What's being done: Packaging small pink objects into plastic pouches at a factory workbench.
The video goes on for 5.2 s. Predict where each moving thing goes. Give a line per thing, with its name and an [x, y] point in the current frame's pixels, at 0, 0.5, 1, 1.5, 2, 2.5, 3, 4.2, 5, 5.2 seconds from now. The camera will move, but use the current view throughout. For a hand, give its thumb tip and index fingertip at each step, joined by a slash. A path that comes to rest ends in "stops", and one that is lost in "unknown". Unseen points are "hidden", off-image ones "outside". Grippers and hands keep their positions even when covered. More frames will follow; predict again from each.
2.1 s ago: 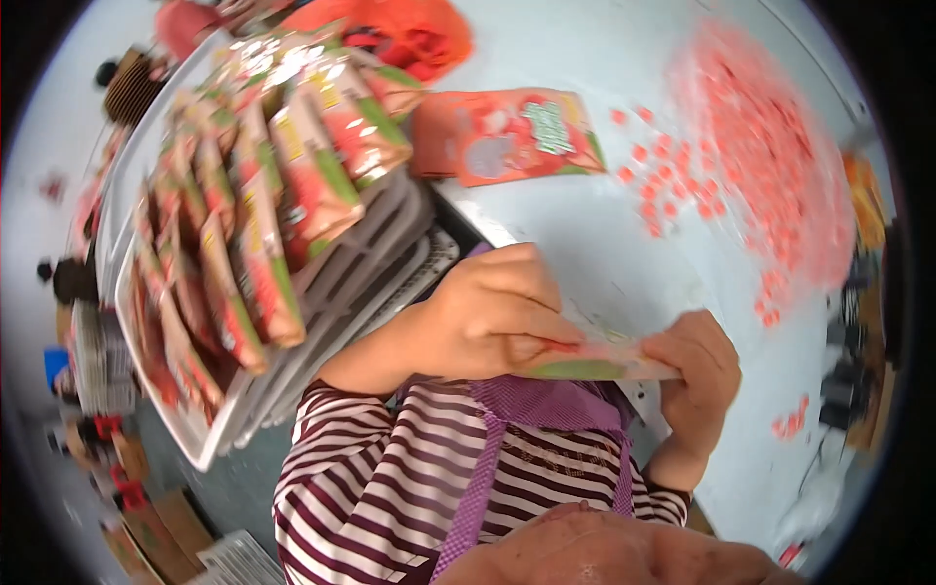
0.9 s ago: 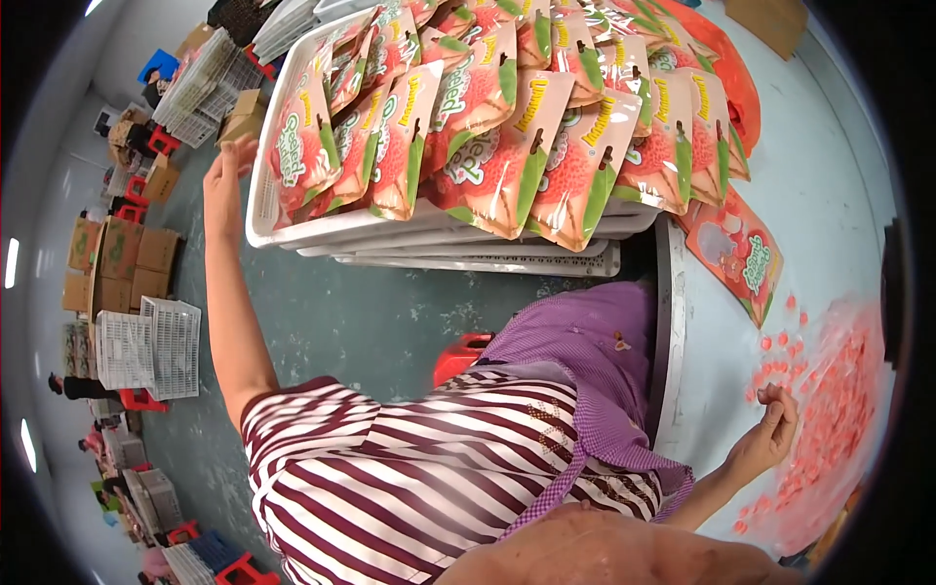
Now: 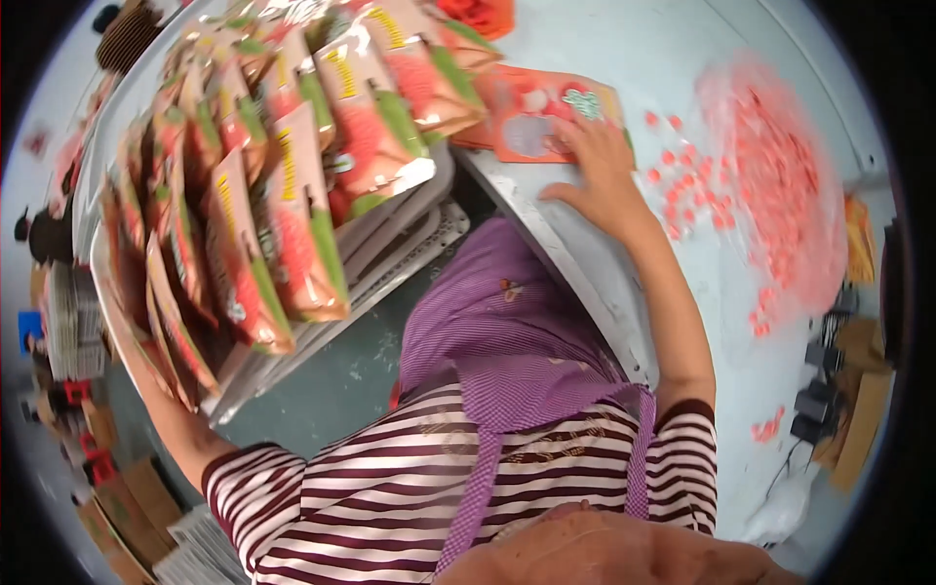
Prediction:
pink printed candy pouch: [553, 117] [578, 165] [573, 225] [592, 213] [583, 189] [583, 207] [590, 203] [566, 189] stops
handful of wrapped pink candies: [687, 183] [687, 183] [687, 183] [687, 183] [687, 183] [687, 183] [687, 183] [674, 239] [685, 239] [685, 239]
left hand: [128, 239]/[126, 222] [57, 474]/[34, 421] [521, 210]/[530, 204] [537, 189]/[538, 168] [594, 265]/[593, 236] [570, 250]/[586, 241] [580, 240]/[585, 226] [577, 225]/[578, 212] unknown
right hand: [555, 183]/[563, 127] [561, 211]/[559, 174] [558, 269]/[564, 235] [657, 258]/[650, 261] [589, 254]/[604, 253] [605, 257]/[628, 265] [646, 249]/[670, 237] [634, 248]/[650, 220] [655, 180]/[667, 163] [644, 182]/[657, 167]

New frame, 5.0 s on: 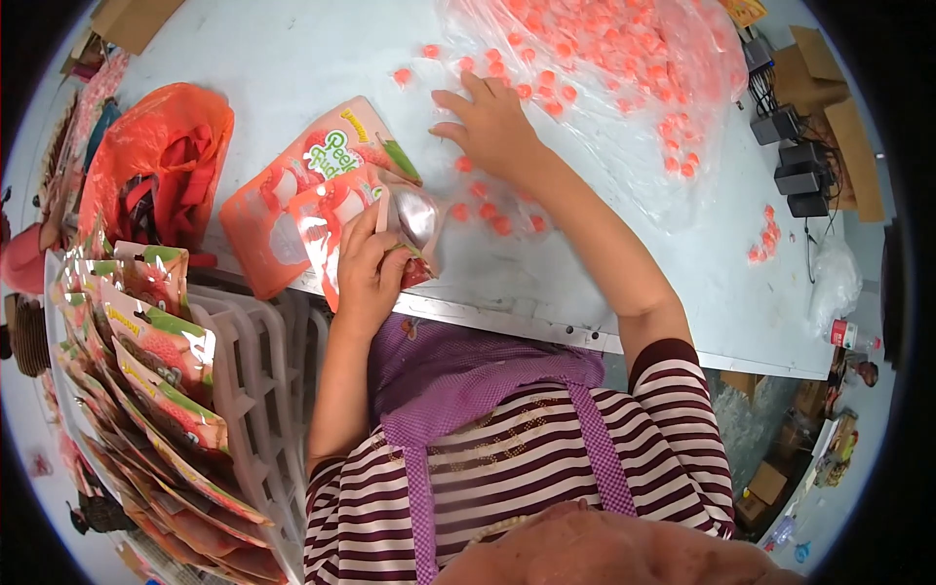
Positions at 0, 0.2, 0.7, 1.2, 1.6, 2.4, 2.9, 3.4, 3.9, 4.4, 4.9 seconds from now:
pink printed candy pouch: [364, 234] [364, 234] [362, 232] [364, 232] [363, 232] [363, 234] [362, 233] [361, 232] [345, 245] [377, 240] [393, 233]
handful of wrapped pink candies: [490, 209] [490, 209] [490, 209] [490, 209] [490, 209] [490, 209] [490, 209] [492, 203] [504, 209] [506, 214] [567, 198]
right hand: [441, 128]/[438, 100] [438, 135]/[438, 108] [446, 138]/[442, 110] [528, 115]/[542, 79] [537, 117]/[551, 77] [498, 123]/[504, 87] [464, 96]/[474, 58] [503, 193]/[480, 151] [454, 294]/[418, 222] [473, 250]/[469, 222] [515, 149]/[519, 156]

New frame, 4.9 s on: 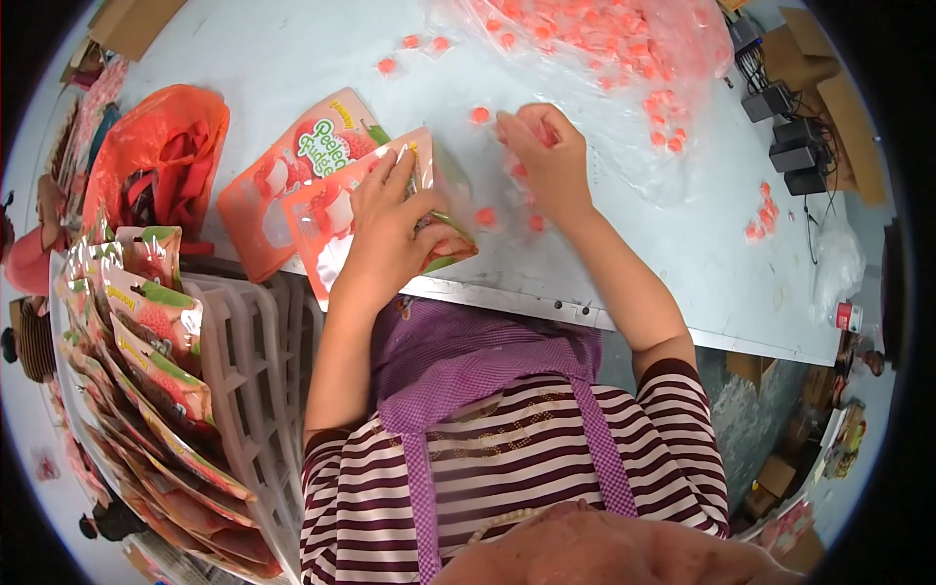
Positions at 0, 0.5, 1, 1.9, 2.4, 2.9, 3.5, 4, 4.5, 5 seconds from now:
pink printed candy pouch: [380, 212] [399, 208] [395, 199] [394, 204] [392, 200] [404, 203] [372, 190] [414, 191] [412, 207] [418, 187]
handful of wrapped pink candies: [529, 151] [480, 168] [476, 160] [475, 169] [443, 162] hidden hidden hidden hidden hidden
small bunch of wrapped pink candies: hidden [546, 143] [546, 143] [546, 143] [546, 143] [546, 143] [505, 184] [503, 200] [542, 149] [498, 155]
left hand: [442, 231]/[435, 209] [456, 208]/[446, 196] [450, 196]/[447, 185] [458, 206]/[458, 199] [432, 196]/[434, 194] [440, 215]/[444, 210] [390, 209]/[371, 203] [429, 203]/[424, 198] [445, 220]/[462, 208] [477, 216]/[490, 205]
right hand: [495, 125]/[502, 133] [496, 136]/[477, 146] [472, 165]/[460, 143] [466, 143]/[462, 124] [473, 209]/[443, 170] [475, 211]/[467, 218] [479, 205]/[467, 140] [478, 223]/[486, 206] [553, 99]/[533, 115] [512, 106]/[495, 124]

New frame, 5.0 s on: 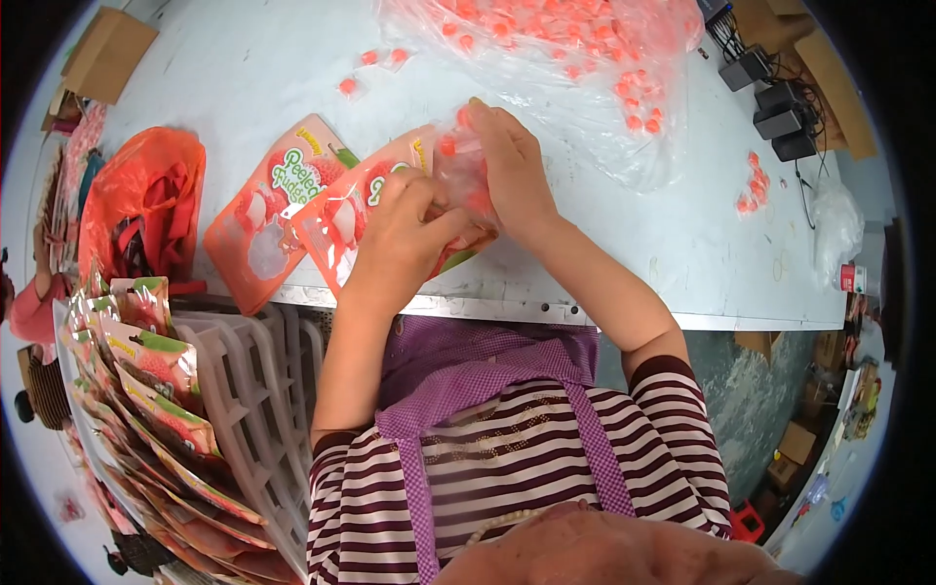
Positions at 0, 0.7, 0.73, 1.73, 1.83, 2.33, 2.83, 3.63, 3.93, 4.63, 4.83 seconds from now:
pink printed candy pouch: [388, 208] [395, 218] [396, 218] [392, 219] [391, 215] [394, 225] [384, 220] [397, 248] [405, 225] [448, 301] [454, 314]
small bunch of wrapped pink candies: [465, 164] [462, 183] [463, 179] [499, 175] [475, 211] [506, 160] [426, 203] hidden hidden hidden hidden
left hand: [451, 228]/[461, 217] [443, 219]/[455, 207] [444, 219]/[456, 207] [412, 235]/[419, 217] [397, 235]/[404, 216] [407, 257]/[423, 245] [414, 241]/[419, 230] [389, 294]/[389, 287] [383, 297]/[384, 287] [432, 357]/[424, 350] [400, 380]/[390, 368]
right hand: [472, 112]/[458, 132] [451, 161]/[453, 170] [453, 158]/[453, 166] [485, 156]/[471, 135] [470, 200]/[464, 159] [479, 175]/[479, 158] [444, 229]/[429, 198] [506, 225]/[513, 190] [523, 186]/[507, 172] [528, 403]/[490, 294] [500, 250]/[482, 194]

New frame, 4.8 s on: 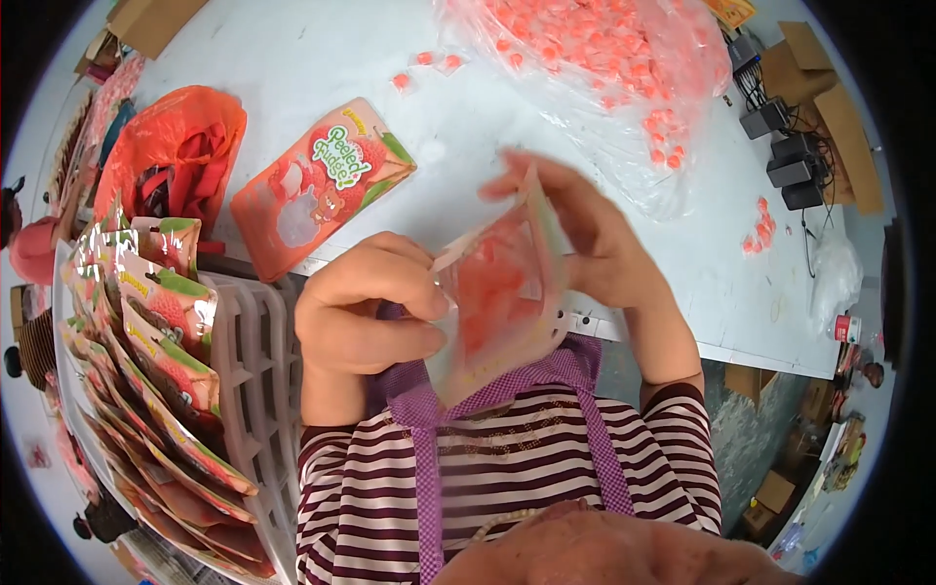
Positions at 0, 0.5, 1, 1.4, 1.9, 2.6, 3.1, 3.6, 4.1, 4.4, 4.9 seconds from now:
pink printed candy pouch: [497, 292] [492, 225] [485, 234] [487, 268] [465, 298] [458, 330] [328, 397] [107, 518] hidden hidden hidden
pink printed candy pouch: [320, 184] [320, 184] [320, 184] [320, 184] [320, 184] [320, 184] [320, 184] [320, 184] [310, 185] [347, 176] [392, 200]
left hand: [435, 350]/[432, 334] [432, 269]/[420, 243] [435, 259]/[420, 230] [444, 290]/[437, 267] [452, 331]/[453, 306] [425, 362]/[417, 340] [293, 460]/[297, 407] [114, 522]/[102, 521] [118, 523]/[101, 517] [324, 560]/[268, 518] [437, 284]/[421, 246]
right hand: [542, 243]/[532, 191] [559, 200]/[568, 192] [553, 204]/[557, 202] [540, 234]/[553, 215] [517, 293]/[515, 285] [531, 305]/[518, 290] [567, 265]/[547, 226] [524, 222]/[510, 221] [385, 166]/[374, 122] [407, 175]/[409, 110] [458, 225]/[467, 231]

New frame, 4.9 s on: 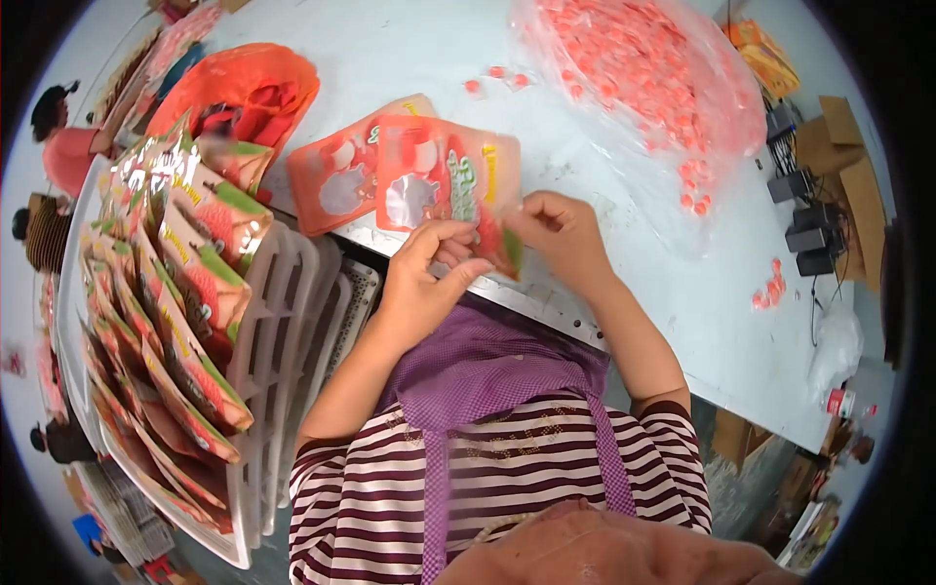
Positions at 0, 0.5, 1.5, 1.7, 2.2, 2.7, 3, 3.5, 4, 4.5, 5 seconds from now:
pink printed candy pouch: [450, 184] [485, 193] [473, 265] [493, 257] [500, 264] [475, 238] [392, 226] [452, 200] [465, 208] [356, 183] [348, 203]
cluster of wrapped pink candies: hidden hidden hidden hidden [671, 112] [614, 130] [597, 147] [610, 197] [589, 202] [570, 199] [531, 217]
left hand: [475, 269]/[468, 230] [448, 265]/[434, 260] [432, 232]/[428, 215] [456, 217]/[459, 203] [458, 233]/[463, 226] [422, 233]/[414, 222] [414, 246]/[408, 218] [457, 222]/[463, 202] [471, 245]/[470, 231] [391, 221]/[385, 208] [375, 224]/[371, 217]
right hand: [506, 218]/[512, 226] [474, 263]/[504, 260] [658, 117]/[658, 104] [667, 113]/[680, 106] [672, 87]/[683, 90] [608, 121]/[617, 101] [586, 155]/[589, 137] [627, 240]/[629, 209] [579, 259]/[585, 233] [544, 245]/[559, 202] [530, 253]/[536, 210]

